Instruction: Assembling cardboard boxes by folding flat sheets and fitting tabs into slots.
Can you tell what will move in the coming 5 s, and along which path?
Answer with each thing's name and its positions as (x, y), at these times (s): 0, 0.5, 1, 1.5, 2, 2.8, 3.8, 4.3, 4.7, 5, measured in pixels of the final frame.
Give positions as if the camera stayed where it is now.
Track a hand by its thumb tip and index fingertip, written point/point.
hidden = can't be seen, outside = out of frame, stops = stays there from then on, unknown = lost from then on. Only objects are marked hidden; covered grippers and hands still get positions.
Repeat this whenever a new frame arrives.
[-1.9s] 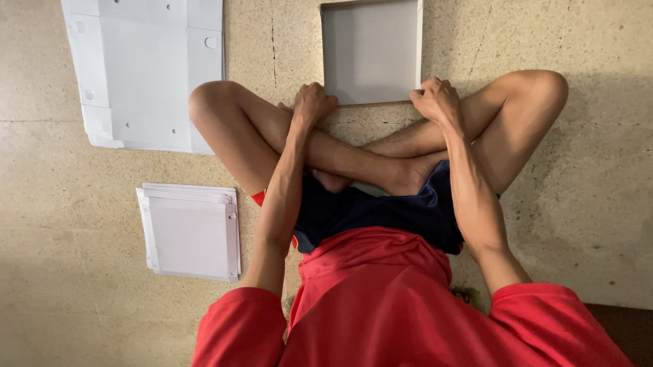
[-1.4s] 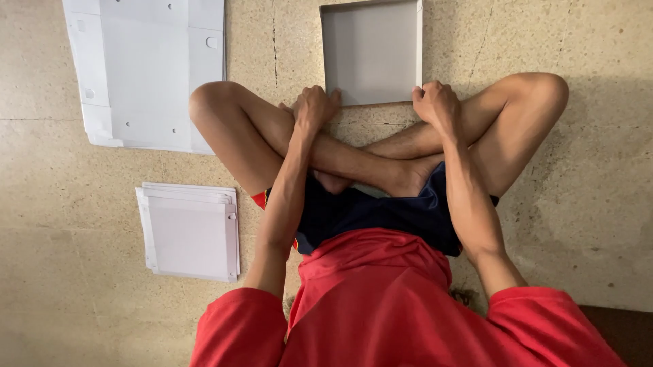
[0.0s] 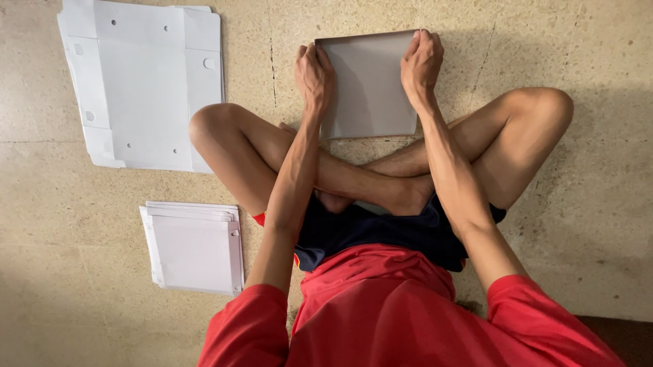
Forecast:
left hand: (317, 47)/(324, 59) (315, 46)/(317, 46) (322, 47)/(336, 43) (324, 53)/(333, 54) (324, 53)/(337, 50) (325, 53)/(333, 55) (323, 63)/(307, 50) (336, 122)/(319, 125) (336, 127)/(325, 129) (335, 129)/(324, 128)
right hand: (421, 32)/(414, 45) (417, 33)/(416, 54) (423, 40)/(411, 37) (421, 54)/(410, 48) (421, 52)/(410, 46) (421, 55)/(411, 49) (415, 47)/(428, 24) (418, 120)/(432, 122) (417, 124)/(431, 138) (416, 126)/(426, 135)

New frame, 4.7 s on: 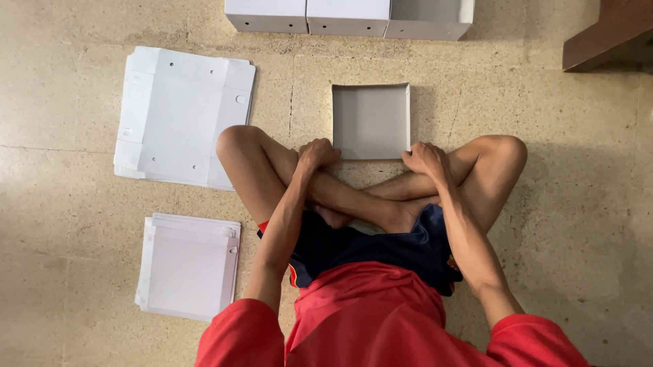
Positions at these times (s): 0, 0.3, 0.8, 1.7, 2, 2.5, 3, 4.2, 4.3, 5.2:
shallow white cardboard lid: (371, 122) (371, 120) (371, 121) (371, 119) (371, 119) (376, 103) (440, 106) (536, 112) (533, 115) (505, 103)
deep white cardboard box base: (430, 17) (430, 17) (430, 17) (430, 17) (430, 17) (430, 17) (430, 17) outside (458, 3) (380, 97)
left hand: (338, 152)/(328, 156) (337, 153)/(327, 155) (339, 154)/(326, 154) (338, 151)/(329, 153) (336, 149)/(328, 151) (338, 123)/(331, 124) (385, 136)/(387, 133) (421, 29)/(425, 30) (422, 39)/(422, 54) (363, 134)/(365, 127)
right hand: (406, 154)/(417, 167) (404, 154)/(413, 164) (406, 154)/(412, 162) (405, 152)/(410, 159) (407, 151)/(412, 160) (414, 126)/(421, 143) (457, 110)/(433, 118) (518, 114)/(483, 88) (518, 115)/(483, 91) (476, 108)/(448, 98)

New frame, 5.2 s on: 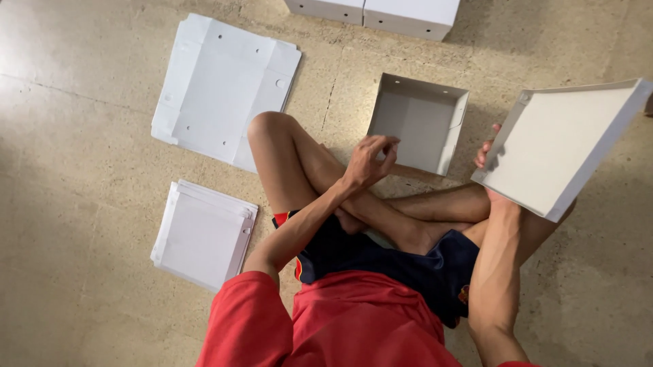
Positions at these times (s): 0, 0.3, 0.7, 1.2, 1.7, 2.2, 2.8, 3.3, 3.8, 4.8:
shallow white cardboard lid: (559, 146) (548, 146) (553, 162) (445, 161) (416, 136) (419, 117) (416, 115) (416, 120) (416, 120) (418, 132)
deep white cardboard box base: (418, 125) (405, 121) (408, 115) (409, 91) (409, 91) hidden hidden hidden hidden hidden
left hand: (394, 149)/(398, 142) (378, 125)/(364, 112) (372, 132)/(362, 117) (363, 146)/(374, 138) (376, 130)/(370, 128) (381, 105)/(373, 105) (375, 120)/(367, 123) (373, 134)/(367, 130) (389, 113)/(365, 97) (402, 145)/(404, 120)
right hand: (524, 144)/(496, 126) (513, 141)/(485, 129) (516, 147)/(486, 129) (485, 162)/(474, 164) (462, 142)/(460, 147) (463, 125)/(463, 128) (460, 147)/(460, 146) (450, 154)/(451, 158) (447, 156)/(455, 150) (463, 109)/(469, 110)

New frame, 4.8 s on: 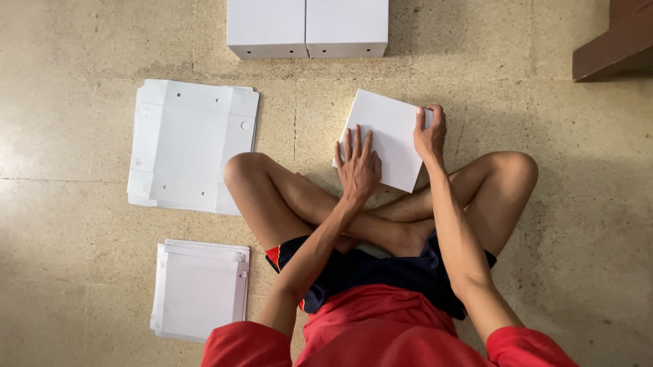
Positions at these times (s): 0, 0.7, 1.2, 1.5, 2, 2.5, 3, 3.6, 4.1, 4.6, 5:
shallow white cardboard lid: (385, 139) (399, 130) (401, 130) (399, 132) (401, 137) (438, 106) (445, 55) (439, 18) (433, 10) stops
deep white cardboard box base: hidden hidden hidden hidden hidden (440, 112) (445, 56) (434, 18) (426, 12) (424, 15) (427, 17)
left hand: (373, 154)/(368, 131) (362, 124)/(363, 107) (351, 117)/(356, 104) (350, 115)/(357, 104) (360, 118)/(364, 107) (389, 127)/(391, 108) (379, 135)/(377, 117) (380, 133)/(375, 113) stops
right hand: (420, 109)/(426, 109) (405, 147)/(431, 126) (363, 145)/(363, 121) (395, 122)/(409, 98) (389, 163)/(404, 135) (413, 133)/(433, 111) (422, 79)/(442, 56) (414, 34)/(434, 12) (408, 20)/outside stops

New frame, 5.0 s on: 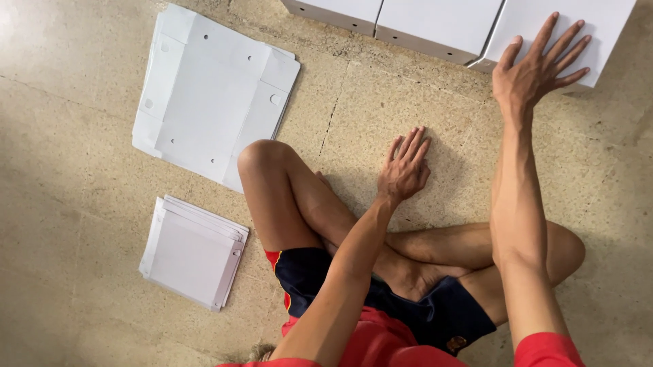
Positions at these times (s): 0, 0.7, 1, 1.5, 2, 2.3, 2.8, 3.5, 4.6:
shallow white cardboard lid: (559, 31) (561, 20) (563, 19) (541, 35) stops
deep white cardboard box base: (547, 48) (550, 39) (554, 40) (540, 67) stops
left hand: (425, 163)/(429, 137) (426, 164)/(428, 138) (428, 168)/(428, 140) (287, 150)/(291, 134) (242, 153)/(215, 144) stops
right hand: (519, 33)/(559, 12) (511, 39)/(558, 14) (503, 56)/(553, 23) (377, 110)/(386, 65) (274, 121)/(259, 99) (283, 95)/(284, 64) (262, 84)/(271, 42) (277, 73)/(267, 19) (277, 70)/(276, 39)

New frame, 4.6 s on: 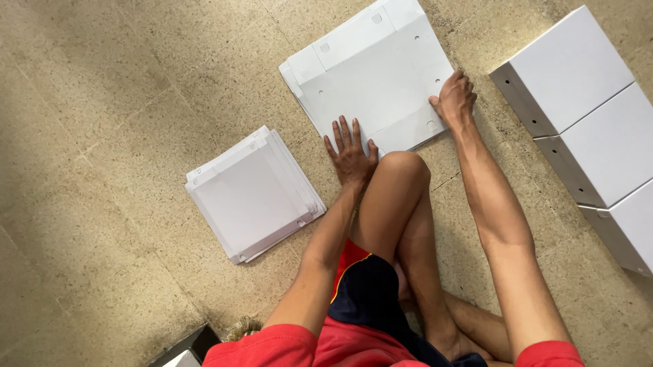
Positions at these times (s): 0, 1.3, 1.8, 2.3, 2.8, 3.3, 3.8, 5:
large flat die-cut cardboard sheet: (369, 82) (370, 80) (372, 79) (374, 81) (373, 84) (362, 88) (536, 111) (506, 235)
left hand: (371, 143)/(356, 119) (371, 143)/(354, 119) (370, 142)/(353, 119) (370, 143)/(354, 119) (370, 144)/(354, 119) (371, 147)/(357, 123) (370, 145)/(348, 123) (371, 161)/(380, 149)
right hand: (431, 99)/(455, 79) (440, 78)/(465, 70) (445, 72)/(455, 71) (433, 68)/(446, 57) (422, 67)/(437, 75) (406, 108)/(406, 113) (586, 155)/(575, 178) (464, 290)/(476, 266)

